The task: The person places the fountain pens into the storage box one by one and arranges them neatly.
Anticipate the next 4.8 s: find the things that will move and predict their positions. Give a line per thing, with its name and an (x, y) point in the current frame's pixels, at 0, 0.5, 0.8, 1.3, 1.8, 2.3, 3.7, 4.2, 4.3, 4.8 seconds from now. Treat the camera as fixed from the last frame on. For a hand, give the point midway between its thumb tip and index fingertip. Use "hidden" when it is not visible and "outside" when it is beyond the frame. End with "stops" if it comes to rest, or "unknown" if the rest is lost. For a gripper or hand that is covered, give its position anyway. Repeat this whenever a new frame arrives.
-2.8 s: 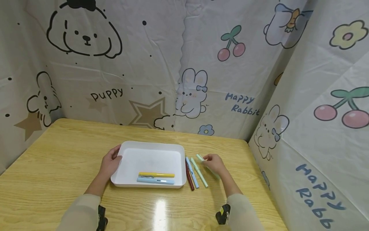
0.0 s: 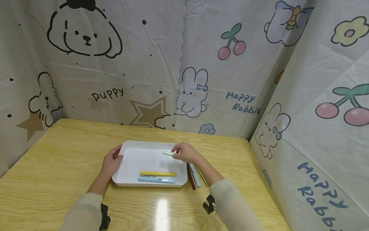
light green fountain pen: (178, 156) (173, 156) (169, 157) (165, 160) (163, 162) (161, 165) (159, 168) stops
right hand: (172, 154) (167, 154) (163, 156) (159, 158) (157, 160) (154, 162) (152, 166) stops

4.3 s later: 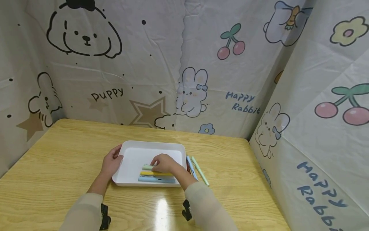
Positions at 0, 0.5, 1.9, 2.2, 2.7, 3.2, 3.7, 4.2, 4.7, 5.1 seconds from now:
right hand: (152, 167) (152, 166) (169, 152) (176, 151) (186, 151) (194, 155) (195, 159) stops

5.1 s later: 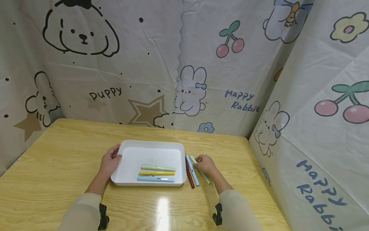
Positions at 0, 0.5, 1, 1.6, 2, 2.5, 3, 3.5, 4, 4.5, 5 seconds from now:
light green fountain pen: (200, 169) (201, 167) (202, 164) (197, 159) (192, 158) (186, 156) (180, 154) (174, 154) (167, 155) (162, 156) (160, 159)
right hand: (194, 161) (195, 161) (195, 157) (190, 154) (185, 154) (178, 153) (172, 151) (167, 151) (160, 152) (155, 154) (152, 157)

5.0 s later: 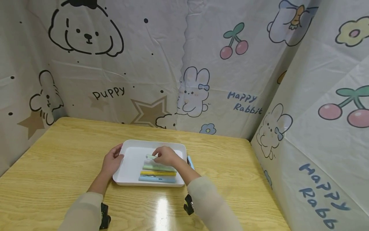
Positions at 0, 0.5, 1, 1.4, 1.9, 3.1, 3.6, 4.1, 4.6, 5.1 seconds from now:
right hand: (154, 157) (153, 158) (154, 160) (153, 160) (153, 161) (164, 149) (176, 147) (187, 148) (191, 154) (192, 157)

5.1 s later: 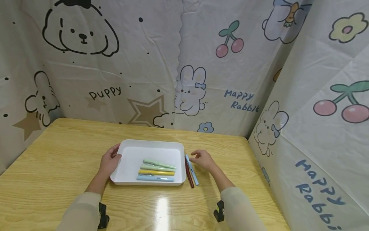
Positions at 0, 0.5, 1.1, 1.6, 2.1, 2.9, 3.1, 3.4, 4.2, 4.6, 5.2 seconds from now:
light blue fountain pen: (192, 170) (192, 169) (193, 169) (194, 169) (197, 168) (200, 162) (200, 159) (198, 156) (189, 154) (184, 153) (177, 153)
right hand: (190, 156) (189, 160) (189, 162) (190, 163) (192, 162) (195, 157) (195, 154) (193, 152) (184, 151) (179, 151) (172, 151)

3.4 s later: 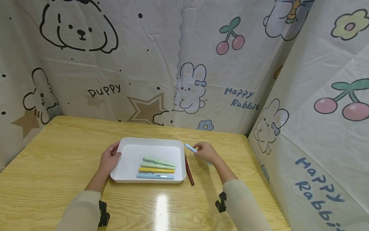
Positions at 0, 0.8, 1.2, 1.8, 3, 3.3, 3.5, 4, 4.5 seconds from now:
light blue fountain pen: (198, 154) (189, 152) (184, 151) (177, 151) (167, 152) (165, 153) (164, 153) (163, 155) (162, 156)
right hand: (193, 150) (184, 149) (179, 149) (172, 149) (163, 150) (161, 152) (160, 152) (158, 153) (157, 154)

